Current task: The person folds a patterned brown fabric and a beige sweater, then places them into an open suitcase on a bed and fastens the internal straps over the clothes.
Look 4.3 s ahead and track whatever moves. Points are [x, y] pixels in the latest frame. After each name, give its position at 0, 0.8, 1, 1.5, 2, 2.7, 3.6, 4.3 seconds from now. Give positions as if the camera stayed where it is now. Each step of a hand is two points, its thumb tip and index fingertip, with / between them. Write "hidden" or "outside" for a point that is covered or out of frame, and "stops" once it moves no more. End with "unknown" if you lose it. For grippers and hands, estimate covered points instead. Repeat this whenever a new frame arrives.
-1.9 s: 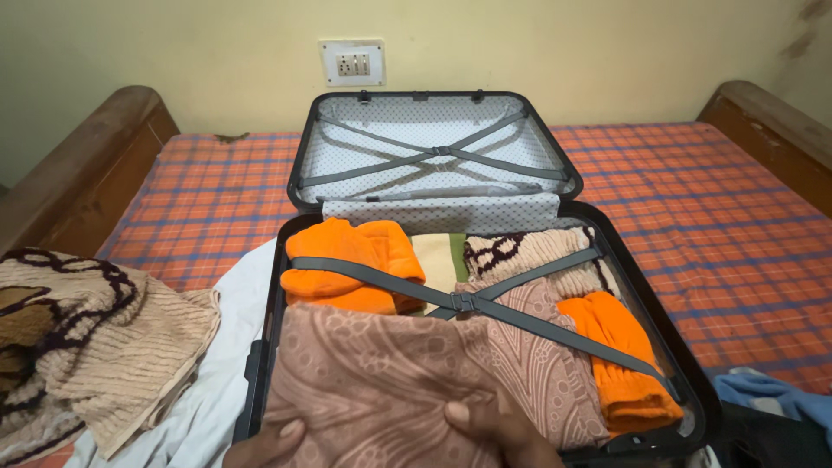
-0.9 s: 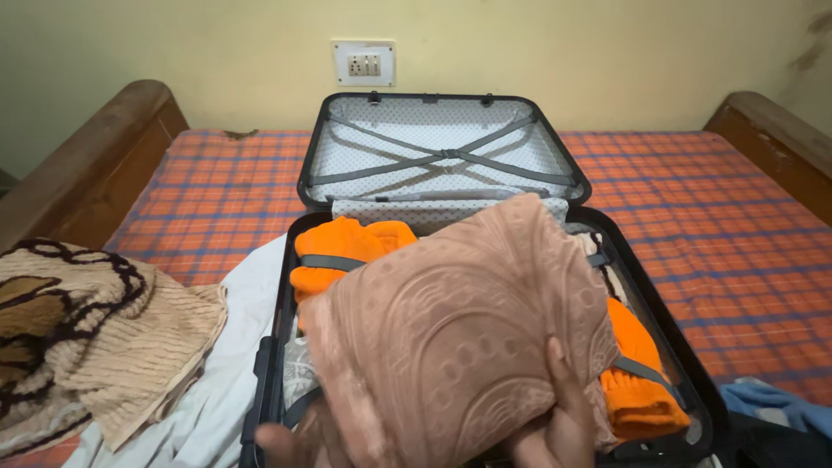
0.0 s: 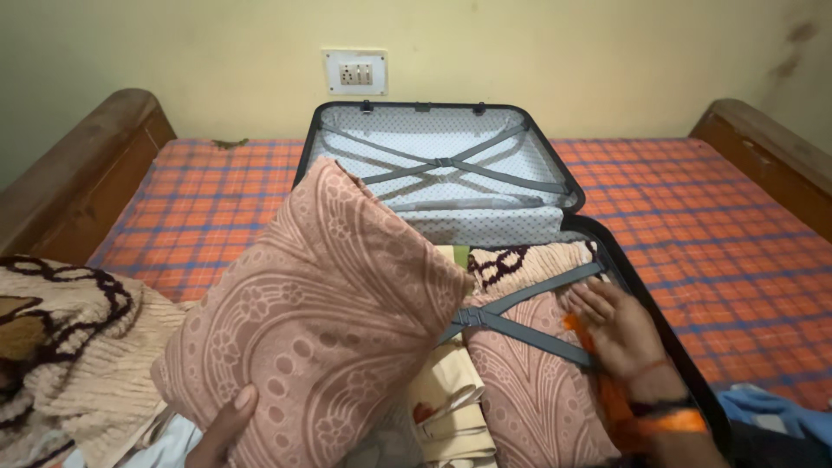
folded brown patterned fabric: [318, 319] [481, 179] [512, 214] [531, 244] [543, 233] [551, 245] [535, 258] [542, 264]
gray crossed suitcase straps: [471, 317] [498, 284] [517, 278] [537, 272] [532, 271] [508, 259] [510, 284] [487, 289]
left hand: [245, 404]/[260, 378] [466, 195]/[453, 176] [489, 203]/[482, 204] [513, 248]/[504, 254] [518, 236]/[479, 221] [523, 218]/[514, 204] [526, 247]/[511, 224] [540, 253]/[519, 215]
right hand: [602, 281]/[584, 281] [634, 230]/[609, 241] [658, 234]/[619, 231] [672, 221]/[615, 211] [661, 210]/[607, 209] [532, 258]/[541, 227] [537, 243]/[556, 208] [542, 239]/[559, 212]

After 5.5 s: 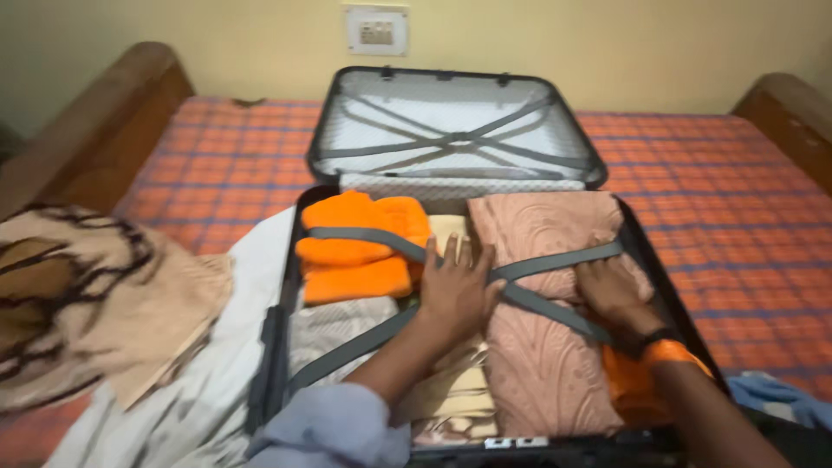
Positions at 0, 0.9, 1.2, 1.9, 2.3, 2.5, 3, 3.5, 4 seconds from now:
beige sweater with flower pattern: [91, 299] [29, 313] [15, 320] [145, 300] [292, 293] [372, 247] [490, 192] [447, 332] [457, 350]
left hand: [503, 286]/[488, 243] [185, 335]/[177, 325] [152, 311]/[147, 310] [17, 105]/[22, 186] outside/[112, 5] outside outside [227, 334]/[246, 336] [206, 345]/[197, 321]
right hand: [576, 298]/[580, 260] [460, 396]/[466, 359] [468, 398]/[469, 368] [464, 382]/[476, 360] [301, 352]/[415, 247] [482, 175]/[508, 129] [555, 240]/[574, 155] [551, 399]/[536, 349] [532, 452]/[509, 429]

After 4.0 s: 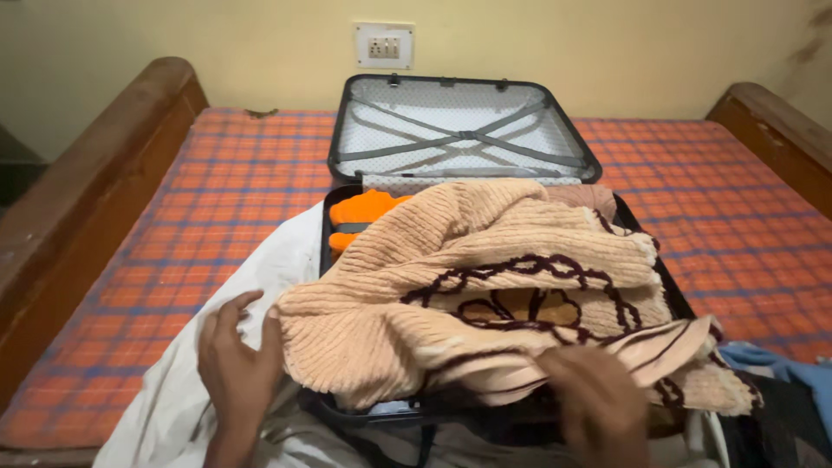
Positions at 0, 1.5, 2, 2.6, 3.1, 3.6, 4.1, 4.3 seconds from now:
beige sweater with flower pattern: [501, 292] [502, 261] [503, 247] [468, 272] [473, 273] [467, 278] stops
left hand: [274, 314]/[261, 295] [374, 281]/[352, 245] [250, 211]/[258, 212] [389, 296]/[382, 255] [411, 265]/[402, 244] [446, 300]/[439, 262] [495, 340]/[507, 299] [479, 286]/[500, 257]
right hand: [566, 370]/[547, 353] [523, 340]/[549, 275] [606, 315]/[598, 278] [521, 329]/[522, 303] [498, 327]/[503, 308] [485, 325]/[487, 295] [499, 326]/[506, 295] [497, 320]/[504, 303]

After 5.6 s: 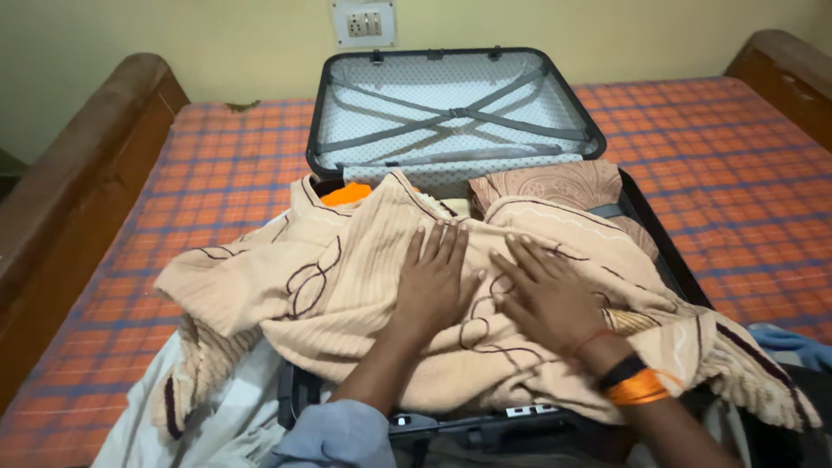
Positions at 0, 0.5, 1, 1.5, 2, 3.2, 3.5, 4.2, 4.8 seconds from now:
beige sweater with flower pattern: [462, 296] [458, 298] [458, 297] [457, 294] [455, 295] [437, 291] [433, 294] [423, 297] [433, 300]
left hand: [480, 274]/[462, 227] [481, 270]/[458, 227] [480, 271]/[461, 228] [480, 273]/[459, 229] [480, 275]/[459, 233] [473, 280]/[458, 238] [474, 280]/[457, 238] [469, 284]/[452, 241] [473, 284]/[459, 243]
right hand: [500, 296]/[496, 247] [586, 249]/[601, 231] [598, 236]/[622, 225] [527, 277]/[548, 231] [527, 273]/[549, 227] [530, 274]/[551, 229] [526, 276]/[552, 231] [522, 272]/[546, 230] [519, 283]/[546, 240]

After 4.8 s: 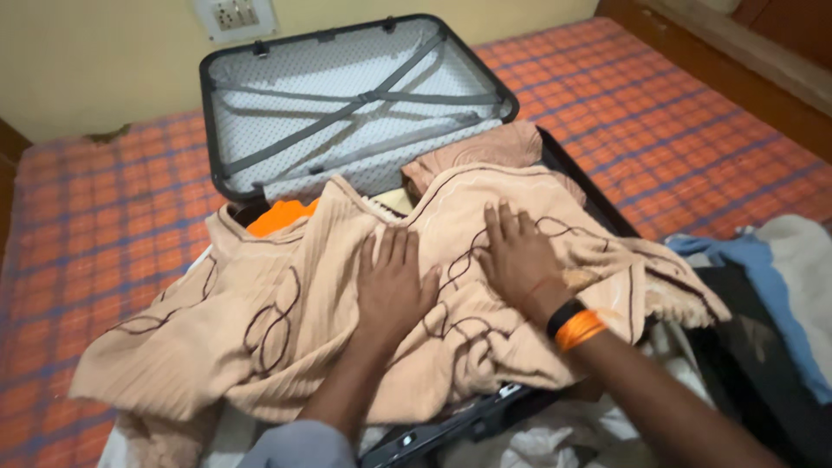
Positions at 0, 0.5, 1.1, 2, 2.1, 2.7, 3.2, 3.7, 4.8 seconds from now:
beige sweater with flower pattern: [403, 296] [415, 291] [419, 293] [422, 288] [421, 290] [399, 286] [391, 288] [397, 284] [387, 271]
left hand: [437, 269]/[412, 233] [429, 272]/[406, 237] [425, 320]/[419, 291] [406, 314]/[402, 278] [399, 316]/[397, 279] [393, 342]/[399, 289] [348, 270]/[353, 255] [410, 363]/[417, 306] [354, 278]/[357, 264]
right hand: [477, 254]/[491, 207] [490, 276]/[490, 242] [490, 274]/[486, 248] [496, 271]/[491, 244] [496, 275]/[491, 247] [445, 320]/[434, 280] [461, 319]/[463, 262] [467, 297]/[457, 268] [501, 339]/[488, 290]

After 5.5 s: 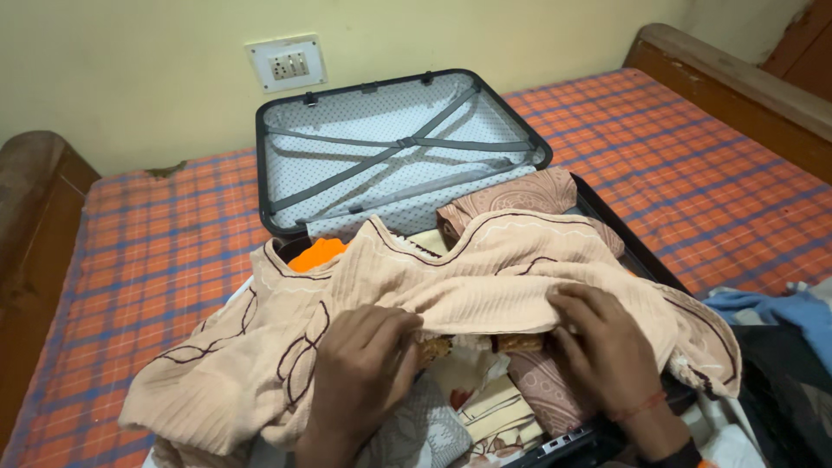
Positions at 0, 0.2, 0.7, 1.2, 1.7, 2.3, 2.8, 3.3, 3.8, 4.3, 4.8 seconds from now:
beige sweater with flower pattern: [422, 302] [424, 300] [431, 336] [425, 338] [423, 336] [422, 335] [434, 342] [423, 321] [425, 317] [408, 314] [394, 315]
left hand: [411, 342]/[411, 324] [419, 350]/[422, 327] [454, 380]/[450, 327] [448, 433]/[436, 322] [444, 431]/[438, 323] [457, 405]/[440, 324] [510, 269]/[497, 251] [391, 197]/[391, 203] [398, 217]/[397, 191] [516, 296]/[497, 306] [508, 280]/[491, 290]
right hand: [560, 332]/[553, 299] [603, 319]/[590, 302] [516, 354]/[517, 314] [531, 374]/[539, 298] [498, 371]/[514, 298] [536, 330]/[553, 287] [536, 330]/[554, 287] [577, 327]/[570, 285] [598, 307]/[603, 299] [553, 236]/[557, 229] [537, 204]/[517, 173]

